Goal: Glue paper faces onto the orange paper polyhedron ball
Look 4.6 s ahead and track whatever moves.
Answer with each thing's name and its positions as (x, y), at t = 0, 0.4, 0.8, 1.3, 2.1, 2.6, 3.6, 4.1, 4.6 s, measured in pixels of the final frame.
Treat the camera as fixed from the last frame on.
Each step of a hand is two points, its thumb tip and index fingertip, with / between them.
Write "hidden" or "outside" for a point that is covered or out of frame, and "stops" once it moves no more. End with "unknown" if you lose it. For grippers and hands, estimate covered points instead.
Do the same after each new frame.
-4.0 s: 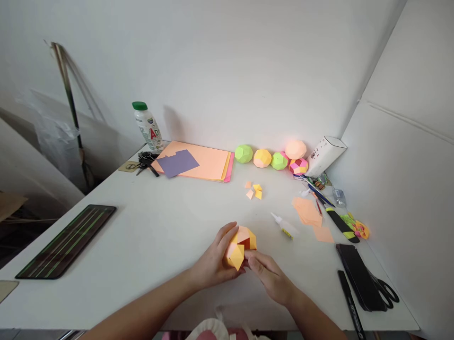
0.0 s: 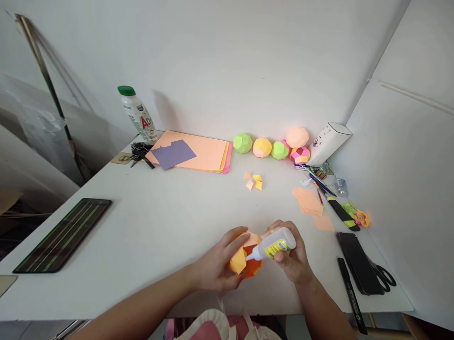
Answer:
orange and yellow paper polyhedron ball: (246, 256) (246, 256) (246, 256) (245, 257) (245, 257) (246, 257) (234, 246) (240, 245) (237, 235)
small white glue bottle with yellow label: (275, 245) (273, 241) (274, 243) (274, 242) (278, 243) (288, 235) (287, 215) (282, 212) (282, 212)
folded yellow-orange paper face: (259, 185) (259, 185) (259, 185) (259, 185) (259, 185) (259, 185) (259, 185) (260, 185) (262, 223)
left hand: (240, 274)/(251, 236) (240, 274)/(251, 236) (242, 273)/(251, 235) (242, 272)/(252, 237) (240, 273)/(251, 237) (240, 272)/(250, 237) (230, 264)/(226, 224) (237, 254)/(238, 222) (233, 249)/(237, 218)
right hand: (278, 255)/(274, 239) (276, 248)/(274, 236) (276, 247)/(273, 237) (276, 248)/(274, 238) (275, 244)/(274, 236) (292, 228)/(281, 227) (277, 216)/(280, 222) (261, 180)/(263, 176) (268, 220)/(264, 226)

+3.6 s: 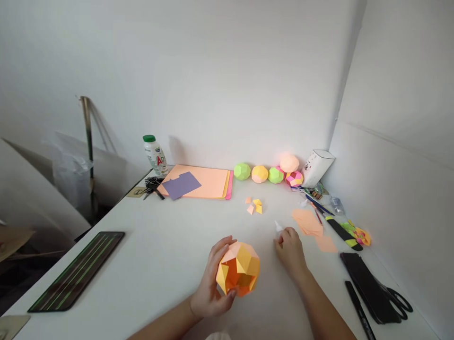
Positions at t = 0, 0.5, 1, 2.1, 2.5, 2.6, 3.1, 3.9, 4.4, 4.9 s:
orange and yellow paper polyhedron ball: (239, 268) (245, 269) (241, 259) (240, 257) (240, 257) (240, 257) (242, 259) stops
folded yellow-orange paper face: (258, 209) (260, 209) (262, 242) (251, 262) (249, 262) (248, 262) (246, 265) stops
left hand: (236, 287)/(231, 246) (242, 279)/(242, 245) (238, 275)/(240, 241) (235, 273)/(240, 243) (238, 274)/(242, 245) (238, 275)/(243, 245) (239, 279)/(246, 248) (248, 292)/(248, 249) (244, 281)/(247, 249) (239, 281)/(246, 251)
right hand: (279, 238)/(282, 244) (261, 203)/(263, 200) (269, 241)/(266, 249) (253, 258)/(254, 269) (252, 258)/(252, 270) (252, 258)/(253, 270) (252, 259)/(254, 273) stops

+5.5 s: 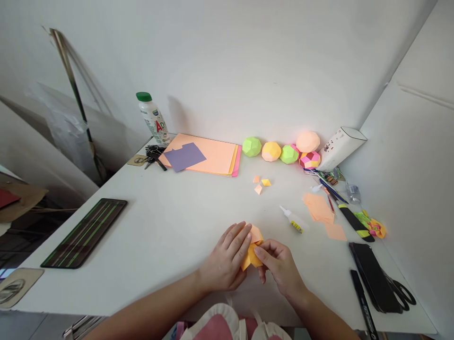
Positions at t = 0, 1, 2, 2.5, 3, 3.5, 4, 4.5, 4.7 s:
folded yellow-orange paper face: (255, 255) (255, 260) (255, 259) (256, 262) (257, 261) (258, 259) (255, 261) (249, 264) (250, 262)
left hand: (243, 262)/(255, 237) (243, 256)/(259, 241) (246, 255)/(246, 225) (247, 257)/(248, 228) (246, 257)/(248, 229) (252, 271)/(250, 229) (250, 261)/(248, 224) (249, 261)/(254, 234) (247, 257)/(253, 230)
right hand: (256, 247)/(259, 259) (255, 247)/(259, 260) (255, 250)/(260, 263) (254, 253)/(257, 264) (254, 253)/(258, 265) (255, 252)/(261, 264) (259, 254)/(259, 274) (257, 268)/(269, 284) (260, 264)/(272, 281)

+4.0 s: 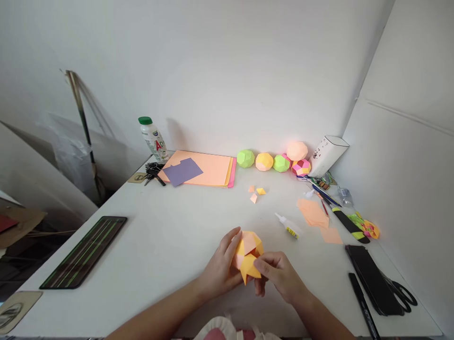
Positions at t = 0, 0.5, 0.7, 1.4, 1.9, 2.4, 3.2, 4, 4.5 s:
orange and yellow paper polyhedron ball: (248, 253) (252, 258) (252, 257) (252, 241) (248, 241) (246, 240) (244, 243) stops
small white glue bottle with yellow label: (289, 226) (289, 226) (289, 226) (289, 226) (289, 226) (293, 224) (264, 239) (262, 249) (261, 251)
folded yellow-orange paper face: (251, 267) (246, 271) (246, 269) (244, 247) (239, 250) (236, 244) (236, 249) stops
left hand: (248, 269)/(243, 232) (246, 269)/(249, 240) (245, 266)/(248, 237) (242, 251)/(248, 265) (241, 248)/(245, 250) (238, 241)/(233, 249) (239, 244)/(234, 251) stops
right hand: (255, 260)/(255, 281) (253, 274)/(265, 290) (256, 270)/(269, 287) (250, 253)/(257, 276) (255, 256)/(261, 275) (294, 227)/(294, 220) (262, 239)/(264, 232) (256, 254)/(258, 243) (255, 258)/(257, 246)

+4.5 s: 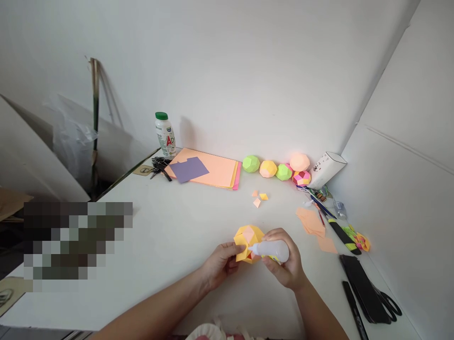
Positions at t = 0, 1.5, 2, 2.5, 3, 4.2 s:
small white glue bottle with yellow label: (272, 250) (272, 250) (272, 255) (272, 255) (272, 249) (289, 220)
right hand: (265, 257)/(268, 246) (267, 262)/(268, 245) (265, 270)/(267, 247) (265, 274)/(267, 250) (268, 261)/(269, 245) (285, 219)/(294, 227)

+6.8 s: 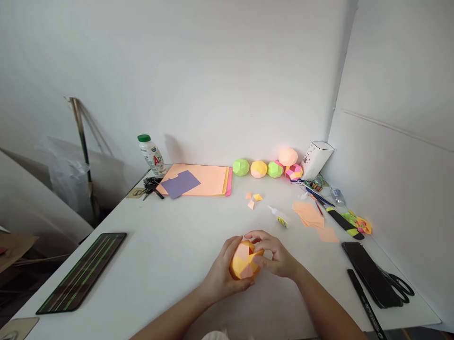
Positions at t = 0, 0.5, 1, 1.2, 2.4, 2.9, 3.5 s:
right hand: (254, 259)/(253, 261) (253, 251)/(260, 264) (255, 251)/(262, 264) (254, 251)/(255, 263) (253, 249)/(251, 262) (251, 250)/(248, 255) (253, 250)/(252, 258)

